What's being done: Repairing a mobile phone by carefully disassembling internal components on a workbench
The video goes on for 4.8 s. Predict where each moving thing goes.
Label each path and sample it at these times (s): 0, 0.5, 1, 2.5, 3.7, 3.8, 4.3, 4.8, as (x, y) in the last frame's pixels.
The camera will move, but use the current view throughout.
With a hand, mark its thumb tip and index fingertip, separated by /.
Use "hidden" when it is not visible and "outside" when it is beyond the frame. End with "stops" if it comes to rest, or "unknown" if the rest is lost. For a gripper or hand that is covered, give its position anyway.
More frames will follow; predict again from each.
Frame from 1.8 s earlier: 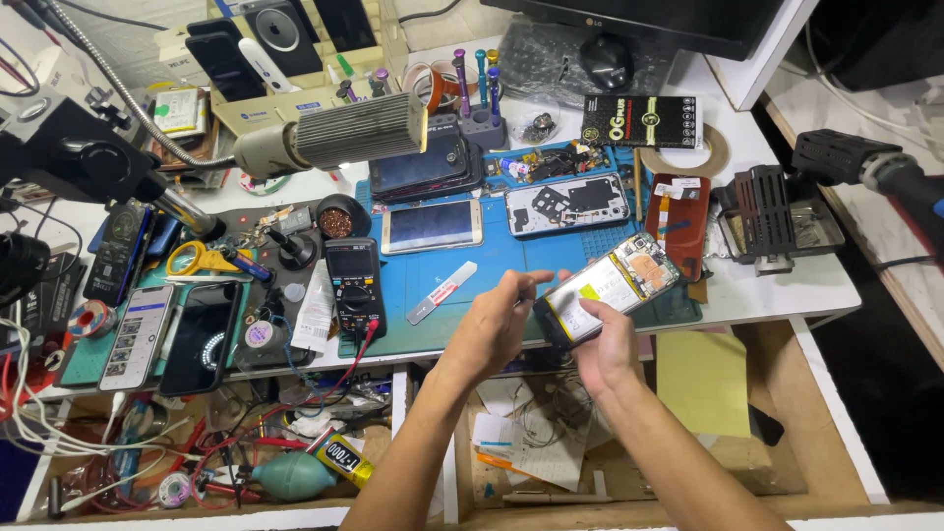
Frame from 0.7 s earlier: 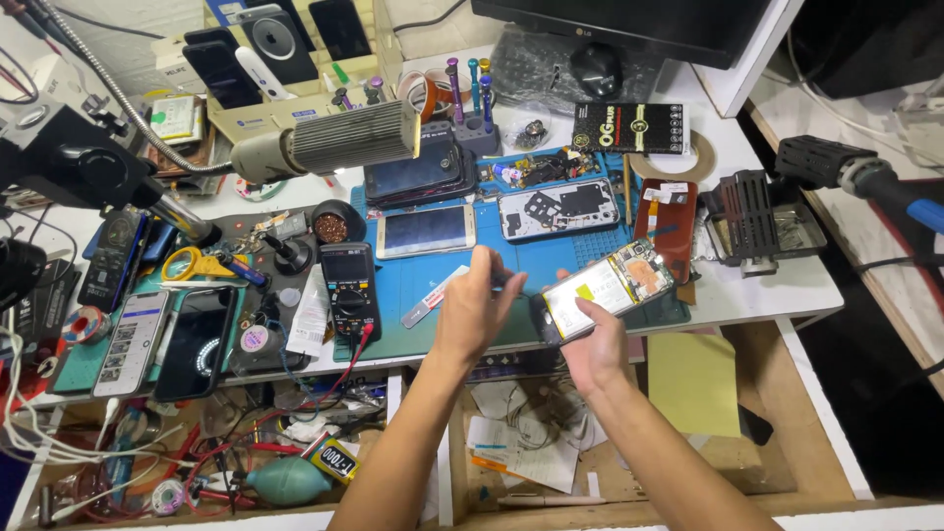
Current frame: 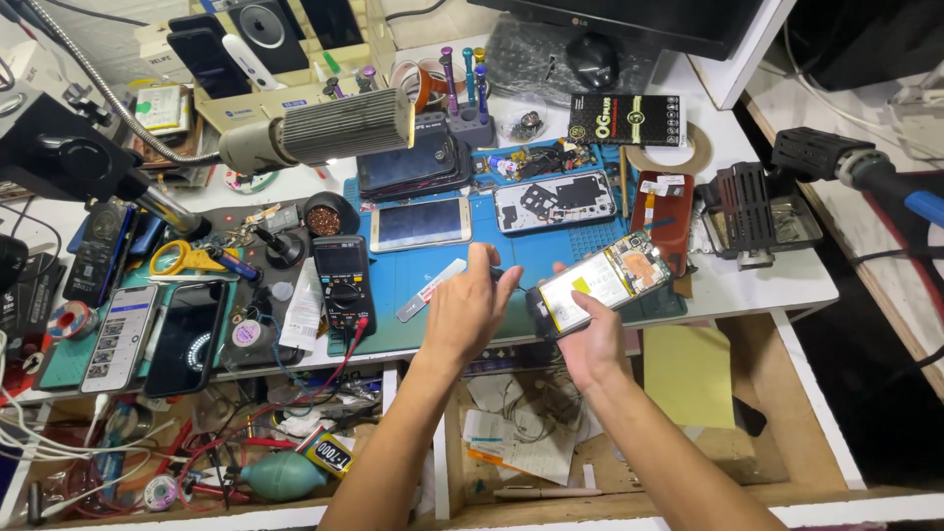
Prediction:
precision screwdriver: (501, 276) (504, 276) (506, 279) (441, 310) (431, 311) (440, 312) (494, 315) (511, 325)
left hand: (519, 271)/(495, 267) (525, 275)/(496, 266) (527, 286)/(499, 265) (456, 307)/(436, 320) (420, 318)/(433, 313) (438, 306)/(445, 291) (509, 317)/(491, 283) (525, 327)/(511, 299)

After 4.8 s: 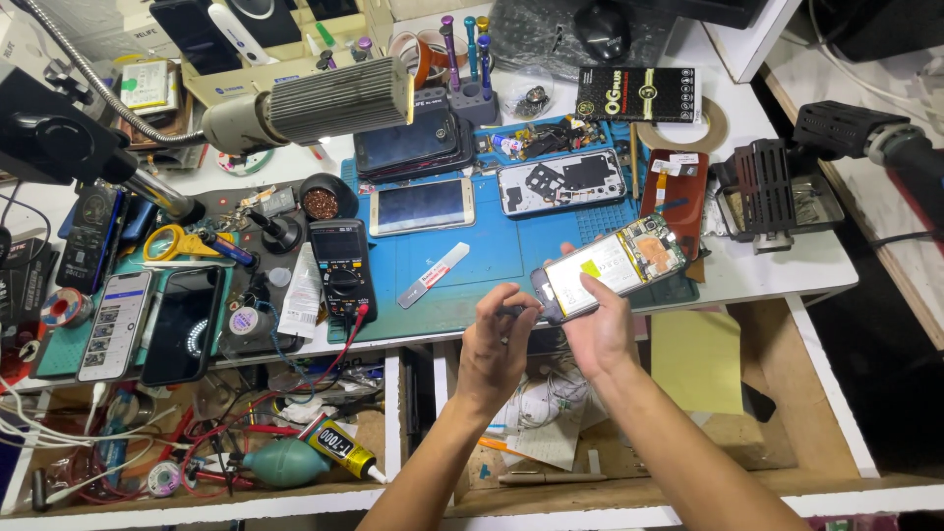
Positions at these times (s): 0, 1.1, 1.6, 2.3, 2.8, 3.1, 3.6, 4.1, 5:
left hand: (529, 313)/(515, 284) (534, 322)/(526, 313) (539, 319)/(526, 312) (548, 294)/(518, 293) (552, 294)/(520, 294) (544, 312)/(540, 301) (541, 321)/(533, 314) (550, 304)/(530, 291) (541, 309)/(531, 286)

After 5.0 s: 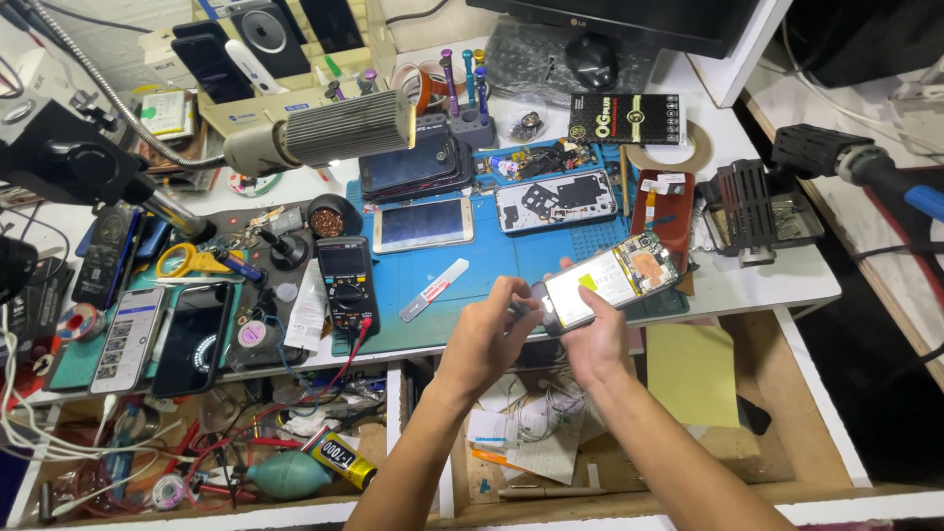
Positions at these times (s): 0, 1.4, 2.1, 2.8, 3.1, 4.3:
precision screwdriver: (521, 308) (435, 309) (442, 307) (449, 305) hidden hidden
left hand: (537, 319)/(526, 298) (449, 303)/(433, 307) (442, 318)/(465, 293) (445, 313)/(456, 305) (465, 289)/(464, 285) (473, 290)/(470, 290)

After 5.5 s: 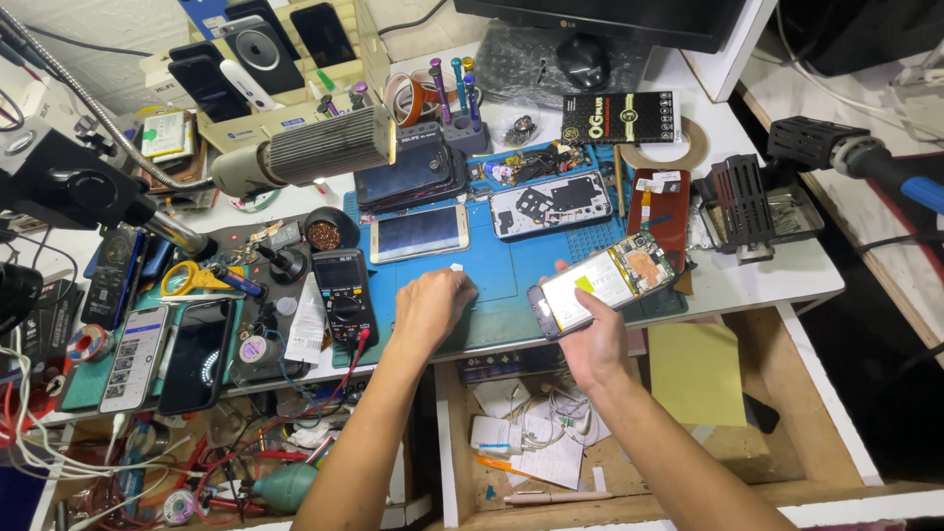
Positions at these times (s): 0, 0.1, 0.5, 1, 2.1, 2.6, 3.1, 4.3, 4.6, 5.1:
opened smartphone with exposed battery: (602, 285) (601, 286) (601, 286) (602, 285) (602, 287) (602, 287) (603, 289) (588, 288) (584, 287) (565, 296)
small black phone speaker cover: (541, 313) (542, 313) (541, 313) (542, 312) (543, 314) (543, 316) (543, 316) (531, 319) (527, 326) (515, 327)
left hand: (467, 294)/(467, 296) (465, 295)/(465, 296) (456, 282)/(455, 286) (452, 293)/(452, 294) (480, 289)/(473, 293) (492, 251)/(490, 249) (518, 213)/(519, 213) (560, 357)/(505, 292) (560, 356)/(501, 292) (537, 360)/(497, 293)
right hand: (575, 291)/(592, 265) (573, 290)/(589, 265) (576, 292)/(592, 264) (576, 291)/(591, 265) (576, 291)/(593, 264) (576, 292)/(590, 266) (577, 291)/(585, 265) (576, 286)/(572, 257) (579, 286)/(568, 255) (577, 289)/(562, 263)

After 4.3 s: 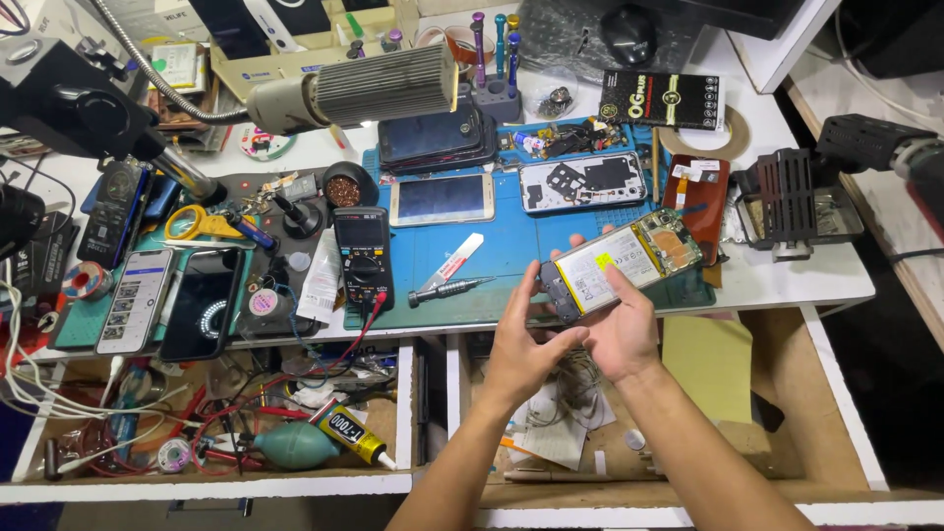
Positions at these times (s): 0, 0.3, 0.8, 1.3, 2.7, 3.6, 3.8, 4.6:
opened smartphone with exposed battery: (621, 265) (618, 264) (602, 270) (585, 248) (583, 324) (569, 336) stops
small black phone speaker cover: (558, 292) (554, 299) (546, 296) (505, 241) (566, 252) (551, 267) (552, 269) (550, 260)
left hand: (587, 333)/(532, 262) (587, 331)/(530, 261) (571, 331)/(532, 260) (519, 255)/(505, 215) (531, 270)/(550, 236) (526, 286)/(533, 266) (526, 288)/(530, 271) (510, 272)/(529, 262)
right hand: (610, 262)/(604, 233) (614, 262)/(601, 230) (613, 264)/(597, 237) (570, 304)/(580, 223) (607, 267)/(540, 291) (580, 291)/(519, 288) (579, 292)/(517, 286) (581, 265)/(520, 301)

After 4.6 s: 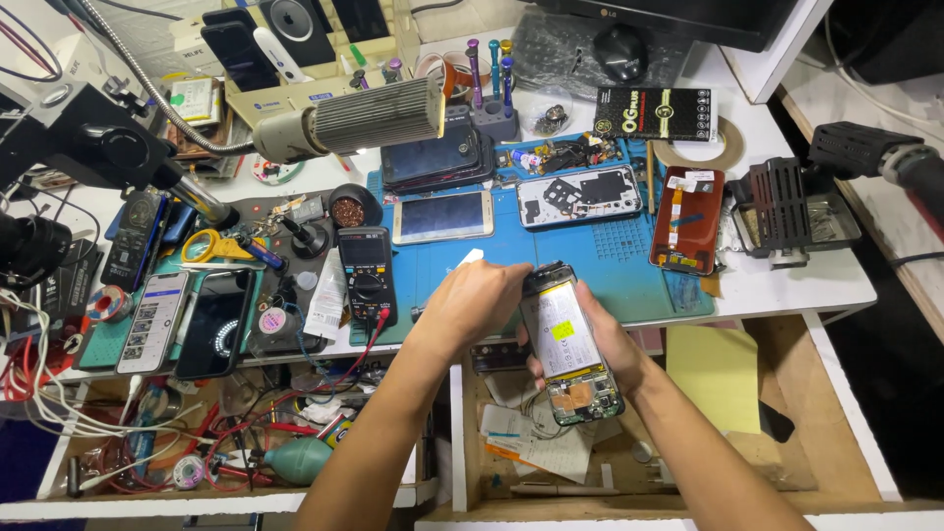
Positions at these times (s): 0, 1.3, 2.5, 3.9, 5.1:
opened smartphone with exposed battery: (569, 344) (595, 338) (590, 358) (659, 291) (631, 289)
small black phone speaker cover: (547, 274) (523, 263) (528, 274) (534, 231) hidden
left hand: (508, 287)/(527, 276) (514, 264)/(519, 261) (535, 393)/(558, 312) (531, 241)/(530, 236) (583, 349)/(540, 245)
right hand: (576, 278)/(518, 315) (619, 271)/(544, 263) (605, 304)/(548, 375) (643, 279)/(649, 243) (613, 299)/(586, 257)

